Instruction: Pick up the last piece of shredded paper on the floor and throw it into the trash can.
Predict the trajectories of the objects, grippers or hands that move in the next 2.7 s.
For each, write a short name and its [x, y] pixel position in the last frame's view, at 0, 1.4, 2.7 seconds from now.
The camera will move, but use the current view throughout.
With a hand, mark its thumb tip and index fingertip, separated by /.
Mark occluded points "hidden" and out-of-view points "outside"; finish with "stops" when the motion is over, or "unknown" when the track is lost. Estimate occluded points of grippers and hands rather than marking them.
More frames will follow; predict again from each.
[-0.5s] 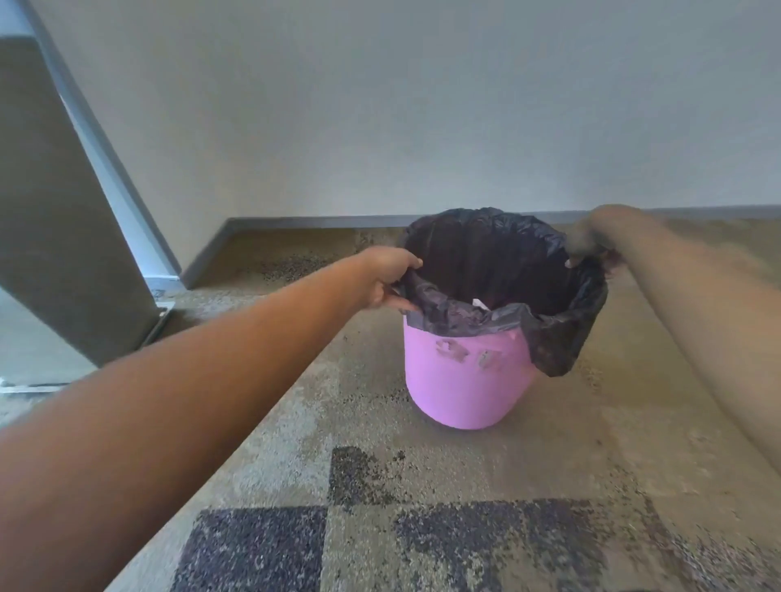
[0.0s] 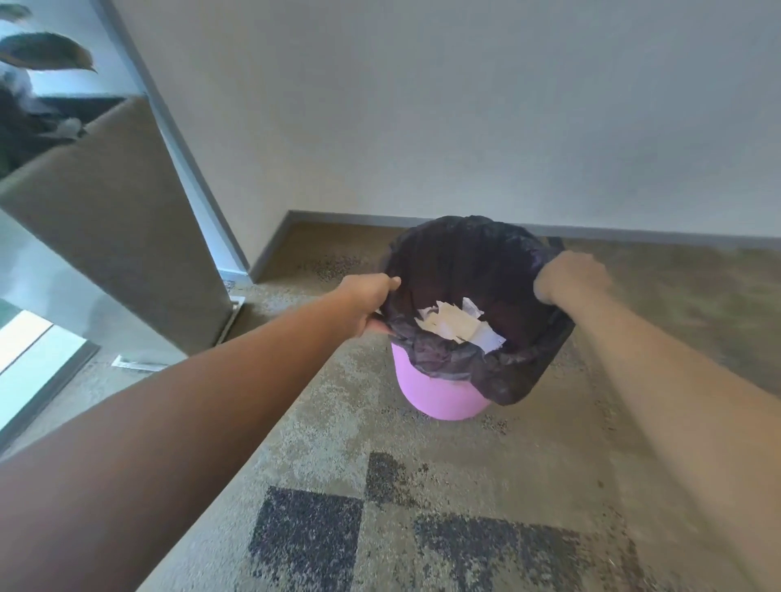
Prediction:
pink trash can with black liner: [466, 317] [339, 194] [291, 188]
left hand: [401, 286]/[399, 295] [287, 178]/[278, 201] [245, 193]/[241, 190]
right hand: [552, 284]/[573, 269] [393, 177]/[400, 179] [340, 180]/[339, 169]

